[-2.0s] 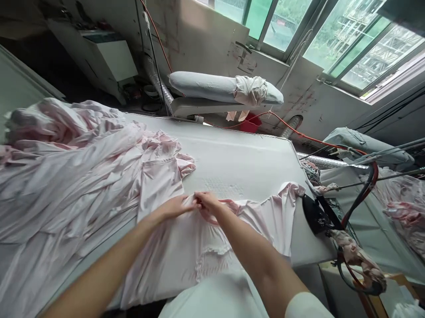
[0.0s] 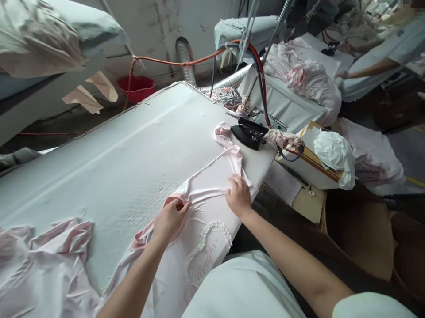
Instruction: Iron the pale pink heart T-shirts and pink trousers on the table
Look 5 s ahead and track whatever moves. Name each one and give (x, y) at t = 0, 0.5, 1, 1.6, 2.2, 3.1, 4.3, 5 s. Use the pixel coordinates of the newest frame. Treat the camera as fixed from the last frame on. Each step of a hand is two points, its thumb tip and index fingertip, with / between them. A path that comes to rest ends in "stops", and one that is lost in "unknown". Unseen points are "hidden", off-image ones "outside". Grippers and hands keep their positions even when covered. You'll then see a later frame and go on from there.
black steam iron: (249, 133) (249, 133) (249, 133) (249, 133) (247, 136) (190, 197) (136, 255) (189, 182)
pale pink heart T-shirt: (196, 230) (193, 232) (202, 219) (196, 234) (206, 227) (202, 247) (187, 259) (199, 244)
right hand: (222, 195)/(220, 186) (187, 211)/(188, 212) (218, 209)/(216, 196) (219, 162)/(219, 156) (240, 121)/(243, 119) (164, 200)/(174, 197) (113, 270)/(128, 250) (164, 206)/(159, 215)

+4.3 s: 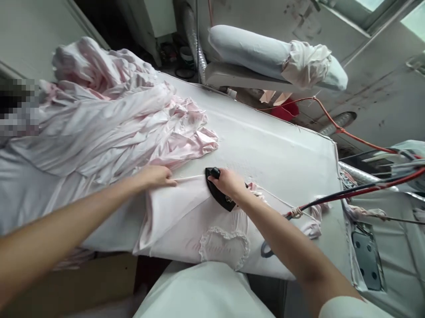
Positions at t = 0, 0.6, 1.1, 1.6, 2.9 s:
black steam iron: (220, 188) (286, 200) (286, 200) (286, 200) (201, 199)
pale pink heart T-shirt: (216, 225) (236, 233) (214, 234) (219, 227) (221, 231)
left hand: (180, 185)/(167, 185) (219, 209)/(221, 205) (214, 213)/(212, 214) (175, 207)/(160, 193) (145, 246)/(143, 254)
right hand: (208, 178)/(215, 178) (255, 188)/(244, 187) unknown

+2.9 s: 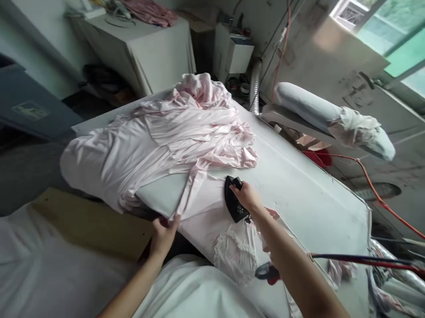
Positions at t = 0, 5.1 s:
black steam iron: (236, 200) outside
left hand: (177, 218)/(170, 224) (276, 247)/(273, 238)
right hand: (233, 187)/(237, 191) (310, 242)/(302, 254)

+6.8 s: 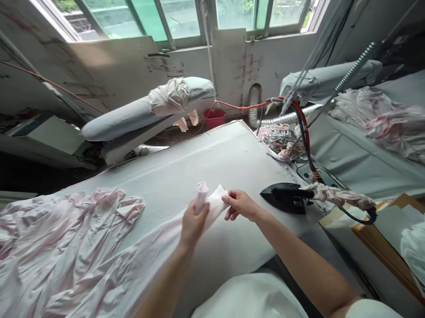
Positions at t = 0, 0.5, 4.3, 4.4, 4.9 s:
black steam iron: (284, 197) (284, 197) (284, 197) (284, 197) (258, 233)
pale pink heart T-shirt: (143, 269) (148, 266) (181, 224) (181, 226) (174, 245)
left hand: (213, 205)/(210, 205) (236, 197)/(235, 198) (122, 317)/outside outside outside
right hand: (219, 198)/(225, 202) (246, 221)/(242, 212) (269, 223)/(270, 222) (272, 215)/(273, 210) (251, 223)/(259, 221)

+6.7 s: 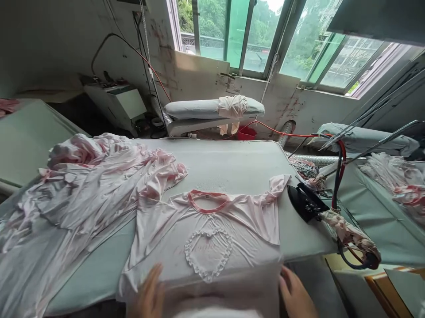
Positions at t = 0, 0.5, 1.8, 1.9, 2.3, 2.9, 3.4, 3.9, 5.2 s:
black steam iron: (306, 202) (306, 202) (306, 202) (306, 202) (306, 202) (306, 202) (306, 201) (238, 212) (233, 209)
pale pink heart T-shirt: hidden (204, 231) (219, 222) (220, 221) (216, 222) (219, 224) (217, 229) (209, 232) (191, 230)

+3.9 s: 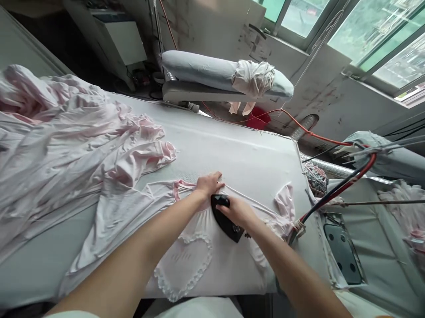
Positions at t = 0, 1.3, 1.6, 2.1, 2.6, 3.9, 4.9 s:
black steam iron: (227, 218) (222, 211) (247, 206) (250, 198) (250, 198) (189, 191) hidden
pale pink heart T-shirt: (186, 243) (167, 246) (182, 244) (179, 244) (167, 236) (159, 250) (193, 242)
left hand: (220, 183)/(218, 178) (143, 211)/(153, 204) (151, 192)/(153, 187) (181, 212)/(181, 210) (130, 226)/(125, 211) (112, 203)/(116, 200) (80, 269)/(75, 284)
right hand: (220, 205)/(224, 206) (195, 192)/(207, 204) (231, 192)/(235, 189) (189, 210)/(184, 217) unknown

